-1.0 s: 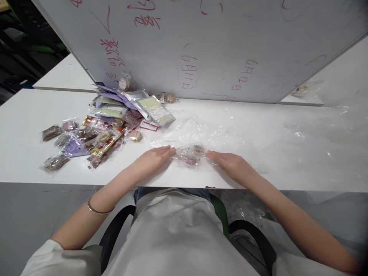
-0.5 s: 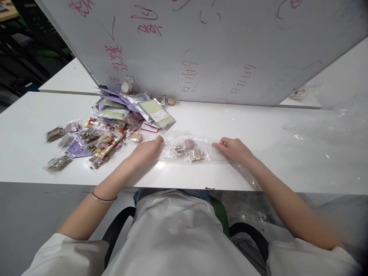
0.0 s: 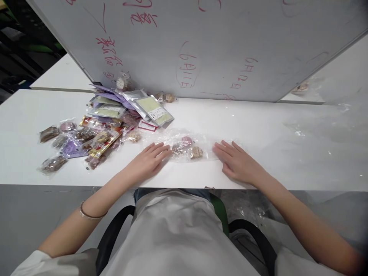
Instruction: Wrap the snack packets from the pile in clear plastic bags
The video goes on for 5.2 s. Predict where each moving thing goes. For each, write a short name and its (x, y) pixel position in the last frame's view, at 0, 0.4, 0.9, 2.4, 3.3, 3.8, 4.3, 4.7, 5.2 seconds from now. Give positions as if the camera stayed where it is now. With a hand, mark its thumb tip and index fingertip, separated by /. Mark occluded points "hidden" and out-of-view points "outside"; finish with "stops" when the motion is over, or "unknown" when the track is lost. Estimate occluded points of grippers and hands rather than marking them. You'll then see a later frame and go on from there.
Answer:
clear plastic bundle of small snacks: (187, 149) (186, 157) (187, 155) (195, 165) (265, 113) (294, 91) hidden hidden hidden
small clear plastic sheet: hidden hidden hidden hidden hidden hidden (217, 147) (193, 140) (191, 142)
left hand: (163, 163)/(170, 155) (153, 147)/(155, 146) (191, 172)/(199, 157) (186, 171)/(194, 158) (181, 149)/(178, 138) (181, 146)/(179, 137) (179, 152)/(184, 145) (158, 143)/(160, 140) (153, 121)/(161, 114)
right hand: (225, 162)/(215, 151) (227, 149)/(224, 155) (219, 154)/(223, 153) (189, 173)/(194, 150) unknown

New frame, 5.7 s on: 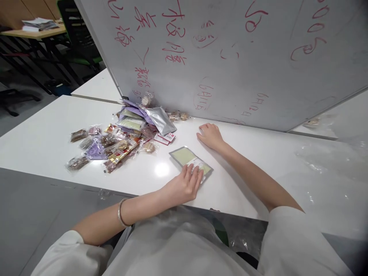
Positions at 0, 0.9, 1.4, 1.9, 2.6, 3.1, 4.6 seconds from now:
green and silver foil pouch: (190, 163) (159, 147) stops
small clear plastic sheet: (193, 153) (193, 153) (193, 153) (193, 153) (193, 153) (193, 153) (214, 164)
small round wrapped snack: (149, 147) (148, 149) (180, 166) (207, 179) (196, 176) (197, 175) (203, 176)
small round wrapped snack: (184, 116) (202, 139) (206, 168) (210, 150) (211, 177) (209, 179) (207, 177)
left hand: (194, 183)/(203, 174) (149, 153)/(146, 141) (178, 169)/(183, 157) (207, 182)/(208, 179) (194, 179)/(199, 172) (192, 213)/(201, 176) (199, 181)/(205, 177)
right hand: (198, 132)/(197, 126) (201, 138)/(194, 133) (208, 172)/(200, 162) (212, 153)/(208, 146) (222, 187)/(212, 177) (210, 220)/(210, 181) (212, 183)/(207, 178)

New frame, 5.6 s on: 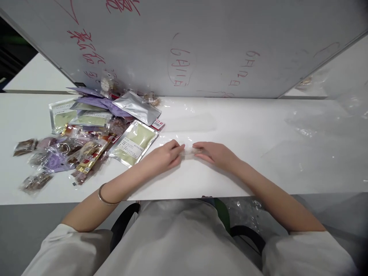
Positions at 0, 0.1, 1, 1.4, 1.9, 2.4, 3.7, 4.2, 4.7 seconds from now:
small clear plastic sheet: (189, 140) (188, 142) (185, 148) (188, 154) (190, 149) (191, 154) (302, 110) hidden hidden
left hand: (179, 156)/(184, 148) (179, 151)/(182, 141) (179, 156)/(181, 144) (183, 160)/(183, 151) (182, 161)/(187, 150) (178, 159)/(185, 149) (181, 151)/(189, 131) (177, 146)/(186, 129) (181, 150)/(188, 139)
right hand: (196, 155)/(191, 147) (193, 150)/(193, 146) (191, 155)/(191, 147) (191, 153)/(194, 151) (191, 154)/(195, 146) (197, 149)/(201, 149) (324, 85)/(317, 92) (277, 93)/(281, 90) (279, 100)/(277, 109)

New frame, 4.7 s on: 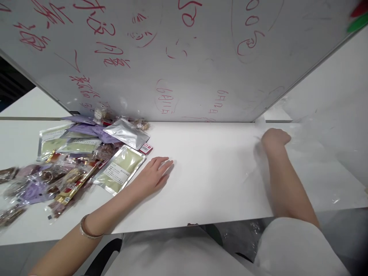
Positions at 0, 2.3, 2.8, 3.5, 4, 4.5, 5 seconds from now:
green and silver foil pouch: (120, 169) (149, 161) (164, 197) (169, 185) (162, 189) stops
large clear plastic sheet: (276, 165) hidden (166, 198) (164, 192) stops
purple snack packet: hidden hidden hidden (96, 141) (102, 143) (75, 132) (186, 190)
left hand: (167, 174)/(174, 163) (141, 168)/(137, 173) (170, 184)/(164, 187) (177, 180)/(165, 172) (110, 146)/(113, 134) (82, 130)/(86, 114) (168, 206)/(176, 185)

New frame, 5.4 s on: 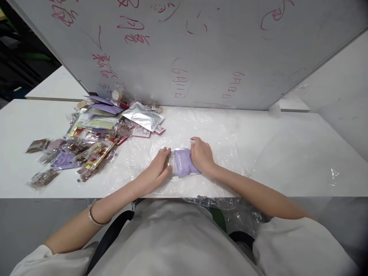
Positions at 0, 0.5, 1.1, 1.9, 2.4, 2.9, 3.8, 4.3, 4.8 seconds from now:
green and silver foil pouch: (177, 163) (189, 161) (189, 161) (189, 161) (189, 161) (189, 161) (189, 161) (189, 161) (190, 159)
large clear plastic sheet: (184, 159) (184, 159) (184, 159) (186, 160) (188, 154) (191, 151) (189, 155) (182, 159) (186, 154)
purple snack packet: (186, 162) (186, 160) (186, 160) (186, 160) (186, 160) (186, 160) (186, 160) (186, 160) (197, 157)
left hand: (171, 167)/(171, 150) (127, 156)/(127, 153) (104, 148)/(100, 151) (159, 192)/(163, 177) (142, 146)/(141, 152) (141, 146)/(140, 137) (135, 167)/(144, 166) (125, 182)/(136, 179) (136, 152)/(129, 166)
right hand: (195, 142)/(192, 137) (189, 186)/(187, 176) (204, 181)/(197, 182) (221, 180)/(210, 176) (228, 149)/(228, 152) (239, 148)/(246, 146) (231, 168)/(222, 161) (227, 180)/(218, 176) (233, 158)/(233, 159)

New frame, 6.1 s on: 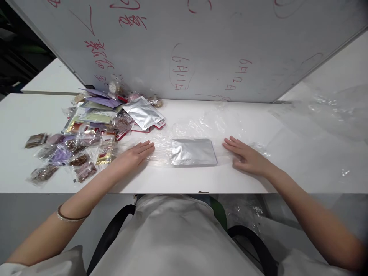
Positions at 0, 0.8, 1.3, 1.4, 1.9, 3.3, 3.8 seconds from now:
green and silver foil pouch: (194, 152) (194, 152) (188, 140) (188, 149) (188, 150) (183, 150) (183, 150)
large clear plastic sheet: (193, 149) (188, 153) (190, 142) (190, 149) (186, 150) stops
left hand: (147, 158)/(155, 149) (148, 168)/(156, 151) (149, 141)/(150, 148) (150, 143)/(150, 149) (196, 163)/(202, 148) (180, 156)/(184, 147) (180, 160)/(193, 148)
right hand: (231, 159)/(222, 145) (229, 167)/(220, 149) (233, 139)/(231, 143) (232, 139)/(231, 143) (225, 150)/(234, 138) (186, 154)/(182, 147) (189, 172)/(185, 143)

